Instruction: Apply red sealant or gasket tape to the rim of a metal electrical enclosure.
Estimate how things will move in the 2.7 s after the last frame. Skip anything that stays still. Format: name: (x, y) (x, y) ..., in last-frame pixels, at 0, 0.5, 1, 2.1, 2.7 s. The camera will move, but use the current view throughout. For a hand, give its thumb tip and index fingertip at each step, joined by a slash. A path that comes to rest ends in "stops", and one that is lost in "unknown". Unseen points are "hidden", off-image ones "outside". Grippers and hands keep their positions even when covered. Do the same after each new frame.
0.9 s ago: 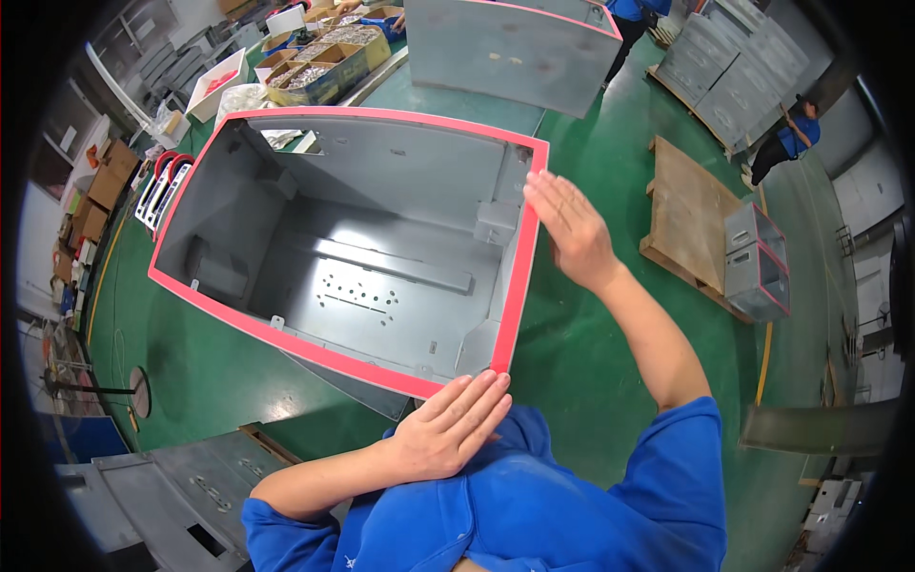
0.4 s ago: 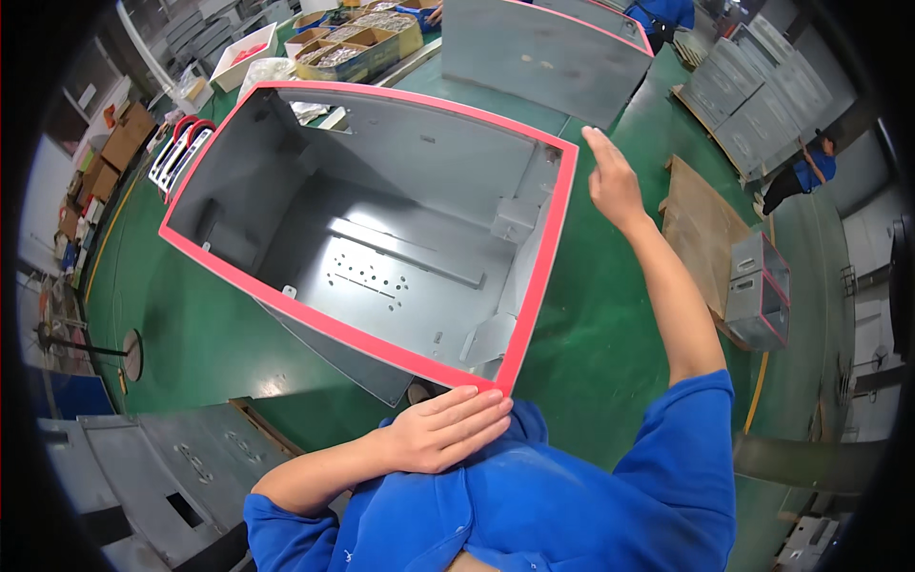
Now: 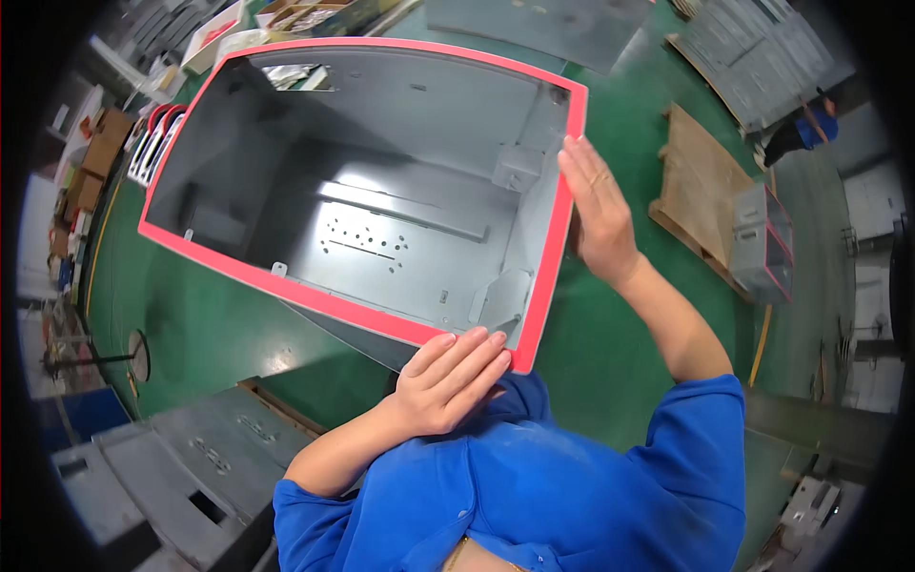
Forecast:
gray metal enclosure with red-taped rim: (372, 203) (364, 207) (360, 169) (335, 180) (323, 83)
left hand: (498, 383)/(503, 351) (500, 408)/(512, 360) (506, 388)/(528, 352) (139, 232)/(128, 200) (189, 130)/(205, 109)
right hand: (583, 190)/(568, 154) (526, 393)/(527, 366) (537, 201)/(579, 152) (494, 335)/(566, 293) (569, 253)/(595, 244)

